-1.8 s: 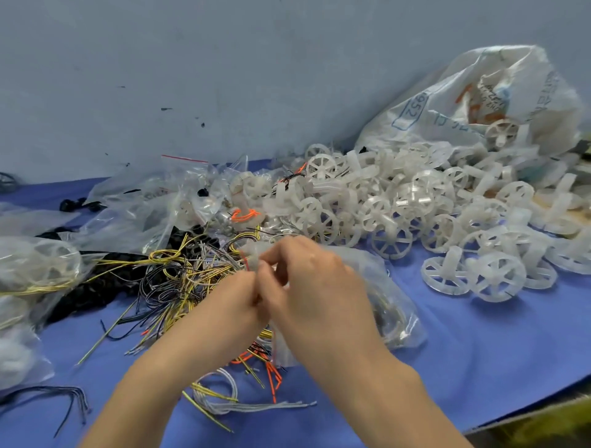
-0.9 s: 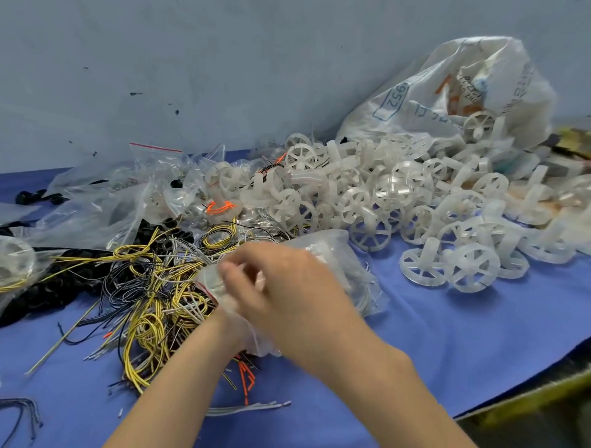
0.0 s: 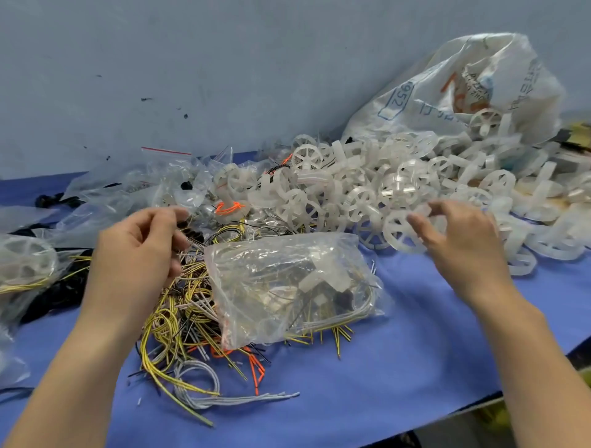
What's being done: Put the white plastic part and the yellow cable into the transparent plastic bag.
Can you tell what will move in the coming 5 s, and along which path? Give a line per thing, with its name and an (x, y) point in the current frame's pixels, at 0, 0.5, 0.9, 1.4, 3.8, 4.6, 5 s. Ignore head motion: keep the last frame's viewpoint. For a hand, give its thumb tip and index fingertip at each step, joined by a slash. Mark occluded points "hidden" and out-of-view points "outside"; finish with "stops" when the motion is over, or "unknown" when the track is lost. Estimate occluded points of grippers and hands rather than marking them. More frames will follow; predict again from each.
large clear zip bag with red seal: (291, 286) (291, 286) (311, 272) (323, 273) (337, 277) (331, 275) (332, 278)
white plastic spoked wheel: (408, 230) (177, 234) (176, 275) (221, 279) hidden hidden hidden
small black plastic part: hidden hidden hidden hidden hidden (100, 287) (41, 258)
left hand: (167, 208)/(189, 211) (219, 240)/(211, 241) (166, 290)/(185, 278) (244, 291)/(247, 297) (232, 276)/(245, 285) (109, 287)/(102, 290) (37, 253)/(22, 261)
right hand: (410, 215)/(421, 214) (196, 220)/(200, 208) (222, 274)/(240, 276) (222, 268)/(237, 273) (219, 269)/(236, 271) (245, 256)/(257, 265) (253, 251)/(264, 263)

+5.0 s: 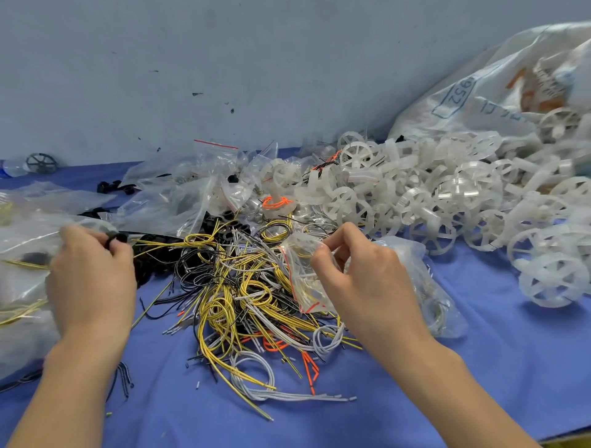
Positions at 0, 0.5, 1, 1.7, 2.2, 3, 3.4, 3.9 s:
large clear zip bag with red seal: (397, 282) (415, 283) (363, 279) (385, 278) (384, 275) (395, 264) (379, 270) (406, 279)
small clear zip bag of metal parts: hidden hidden (234, 181) (234, 181) (252, 176) (237, 177) (267, 188) (330, 220)
left hand: (113, 235)/(101, 241) (330, 285)/(344, 281) (303, 196)/(314, 208) (260, 168)/(259, 168) (259, 189)/(242, 180) (219, 159)/(228, 165) (252, 166)/(262, 180) (325, 191)/(345, 202)
right hand: (319, 248)/(329, 261) (311, 244)/(318, 249) (369, 228)/(376, 245) (373, 224)/(379, 240) (367, 215)/(367, 231) (375, 188)/(381, 206) (366, 187)/(368, 204) (378, 180)/(376, 193)

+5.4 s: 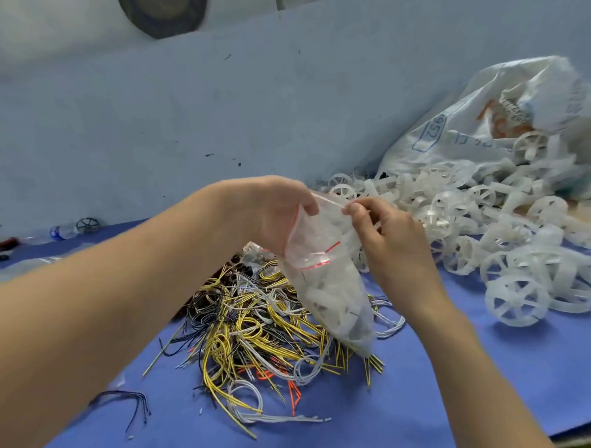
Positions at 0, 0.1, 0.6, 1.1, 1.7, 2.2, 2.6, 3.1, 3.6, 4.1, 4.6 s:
large clear zip bag with red seal: (332, 282) (326, 265) (314, 284) (320, 267) (297, 328) (307, 323) (309, 319) (318, 315) (321, 315) (325, 312) (327, 299)
small black plastic part: hidden hidden hidden hidden (314, 360) (319, 364) (320, 362) (329, 366) (332, 367) (335, 358) (344, 353)
small clear zip bag of metal parts: (312, 240) (320, 223) (300, 274) (310, 263) (274, 320) (280, 324) (283, 315) (290, 318) (293, 317) (295, 312) (304, 304)
left hand: (316, 217)/(330, 230) (308, 198)/(330, 204) (303, 261)/(297, 262) (319, 207)/(297, 214) (326, 236)/(307, 235) (304, 246)/(299, 241) (312, 230)/(297, 245) (329, 210)/(313, 224) (331, 207)/(316, 228) (319, 223)/(300, 241) (270, 248)/(251, 265)
right hand: (354, 204)/(343, 212) (355, 193)/(344, 202) (319, 208)/(310, 215) (361, 174)/(340, 179) (316, 235)/(304, 210) (324, 238)/(309, 212) (336, 223)/(326, 222) (337, 211)/(328, 214) (334, 215)/(327, 225) (336, 207)/(329, 219) (358, 202)/(349, 216)

